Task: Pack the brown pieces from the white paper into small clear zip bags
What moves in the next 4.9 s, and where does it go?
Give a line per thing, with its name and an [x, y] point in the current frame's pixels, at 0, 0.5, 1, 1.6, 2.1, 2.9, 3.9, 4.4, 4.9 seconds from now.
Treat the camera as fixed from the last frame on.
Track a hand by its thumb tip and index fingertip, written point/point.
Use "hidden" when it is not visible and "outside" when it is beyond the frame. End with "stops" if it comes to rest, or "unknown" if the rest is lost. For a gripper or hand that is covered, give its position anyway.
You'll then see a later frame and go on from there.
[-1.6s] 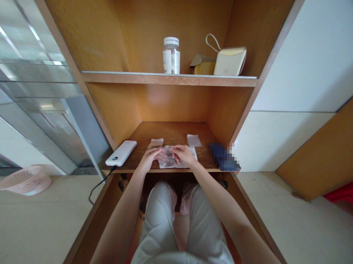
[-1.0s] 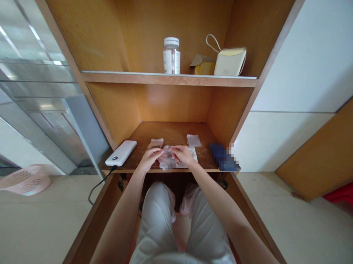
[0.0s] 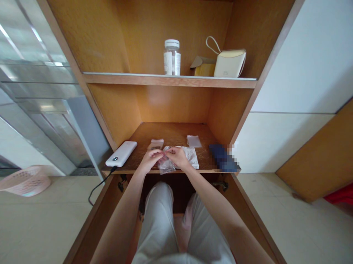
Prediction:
small clear zip bag: [165, 161] [164, 162] [168, 156] [170, 149] [172, 147] [164, 133] [157, 144] stops
left hand: [165, 154]/[165, 156] [164, 153]/[165, 154] [163, 152]/[164, 154] [164, 153]/[165, 153] [166, 151]/[165, 146] [163, 137]/[162, 132] [157, 144]/[156, 141] [153, 133]/[150, 130] [164, 146]/[166, 147]
right hand: [165, 153]/[165, 155] [165, 151]/[165, 155] [171, 146]/[170, 149] [178, 141]/[173, 144] [176, 147]/[173, 150] [179, 144]/[176, 140] [180, 145]/[176, 141] [180, 145]/[175, 144] [180, 145]/[175, 145]

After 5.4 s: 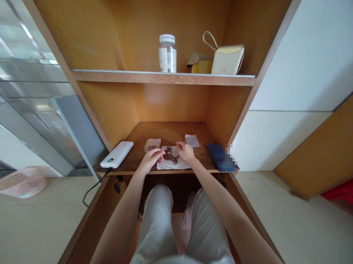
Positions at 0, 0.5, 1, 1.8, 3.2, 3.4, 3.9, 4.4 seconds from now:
small clear zip bag: [192, 140] [192, 140] [190, 139] [190, 138] [178, 135] [180, 139] [176, 139] [175, 141]
left hand: [164, 151]/[165, 155] [165, 152]/[165, 156] [165, 152]/[165, 156] [164, 152]/[165, 156] [171, 135]/[172, 137] [173, 134]/[174, 136] [178, 138]/[178, 140] [175, 140]/[178, 143]
right hand: [178, 145]/[175, 145] [183, 142]/[180, 141] [186, 142]/[190, 136] [194, 140]/[192, 139] [182, 141]/[180, 144] [180, 143]/[177, 143] [179, 145]/[175, 138] [178, 146]/[175, 141]

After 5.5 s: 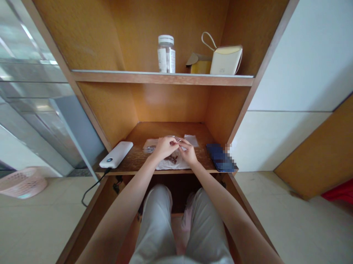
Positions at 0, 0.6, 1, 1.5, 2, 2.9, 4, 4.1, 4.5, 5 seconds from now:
small clear zip bag: [176, 142] [173, 144] [173, 146] [172, 145] [164, 153] [157, 155] stops
small brown piece: hidden hidden hidden hidden hidden hidden hidden hidden [174, 161] [167, 149]
left hand: [177, 144]/[178, 147] [174, 149]/[177, 137] [175, 152]/[178, 143] [177, 151]/[176, 142] [171, 159]/[169, 148] [163, 160]/[162, 152] stops
right hand: [178, 146]/[174, 144] [174, 149]/[174, 143] [173, 149]/[173, 145] [179, 144]/[178, 146] [180, 144]/[179, 147] [177, 157]/[174, 158] [167, 149]/[165, 152] [170, 152]/[169, 154] [178, 163]/[174, 165] [169, 152]/[168, 152]

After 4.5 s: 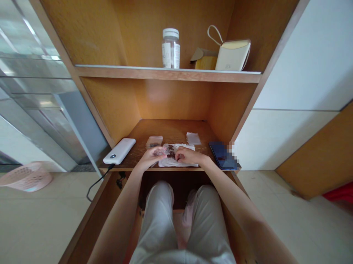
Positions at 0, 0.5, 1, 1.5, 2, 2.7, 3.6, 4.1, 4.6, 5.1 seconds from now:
small brown piece: [176, 158] [170, 146] hidden hidden hidden hidden hidden hidden hidden hidden
right hand: [180, 160]/[177, 162] [172, 149]/[171, 149] [171, 148]/[171, 149] [177, 160]/[176, 160] [164, 150]/[163, 152] [174, 158]/[173, 159] [175, 147]/[173, 149] [178, 156]/[177, 157] [168, 146]/[167, 147] [163, 151]/[163, 151]

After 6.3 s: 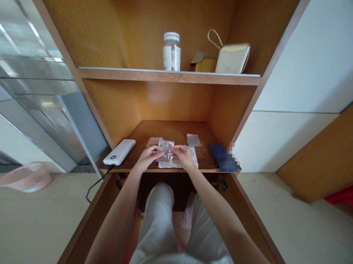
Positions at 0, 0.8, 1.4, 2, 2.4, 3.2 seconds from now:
small clear zip bag: [166, 150] [169, 149] [167, 153] [167, 157] stops
left hand: [164, 154]/[162, 151] [167, 152]/[166, 149] [167, 151]/[167, 150] [167, 151]/[168, 151] stops

